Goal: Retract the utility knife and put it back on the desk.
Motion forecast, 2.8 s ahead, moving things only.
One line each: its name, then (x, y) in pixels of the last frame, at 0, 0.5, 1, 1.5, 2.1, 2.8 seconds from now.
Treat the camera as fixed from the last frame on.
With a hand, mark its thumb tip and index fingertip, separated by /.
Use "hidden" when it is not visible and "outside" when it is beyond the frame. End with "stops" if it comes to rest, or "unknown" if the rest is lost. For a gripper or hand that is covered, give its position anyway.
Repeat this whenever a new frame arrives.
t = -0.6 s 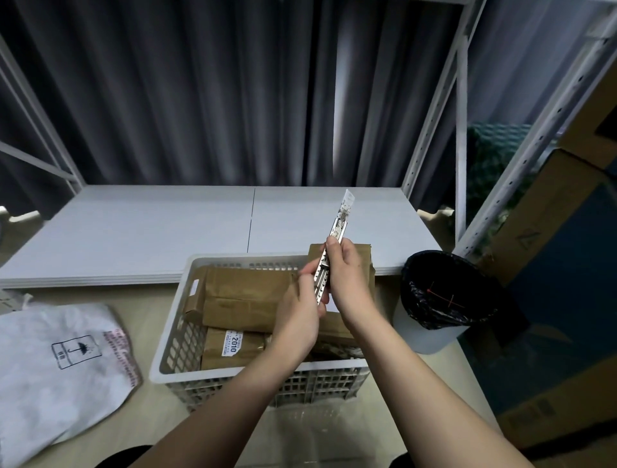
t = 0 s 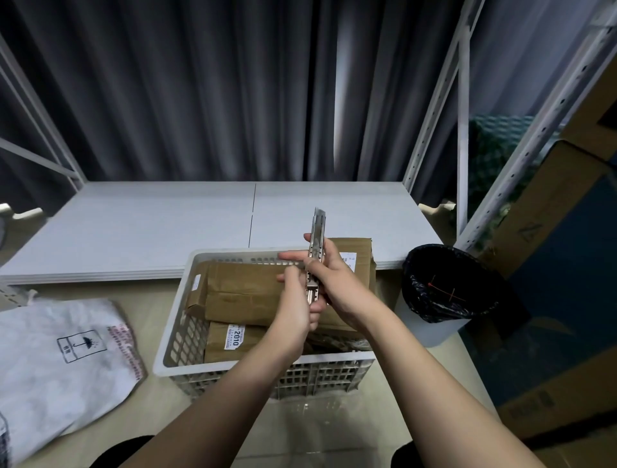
silver metal utility knife: (315, 256) (321, 249) (331, 247) (324, 245) (383, 237) (388, 214)
left hand: (295, 262)/(325, 278) (315, 265)/(332, 261) (326, 277)/(340, 280) (317, 275)/(326, 289) (368, 260)/(355, 268) (393, 221)/(399, 222)
right hand: (303, 254)/(303, 236) (309, 255)/(304, 235) (323, 244)/(314, 234) (307, 260)/(295, 261) (362, 251)/(367, 262) (387, 224)/(386, 227)

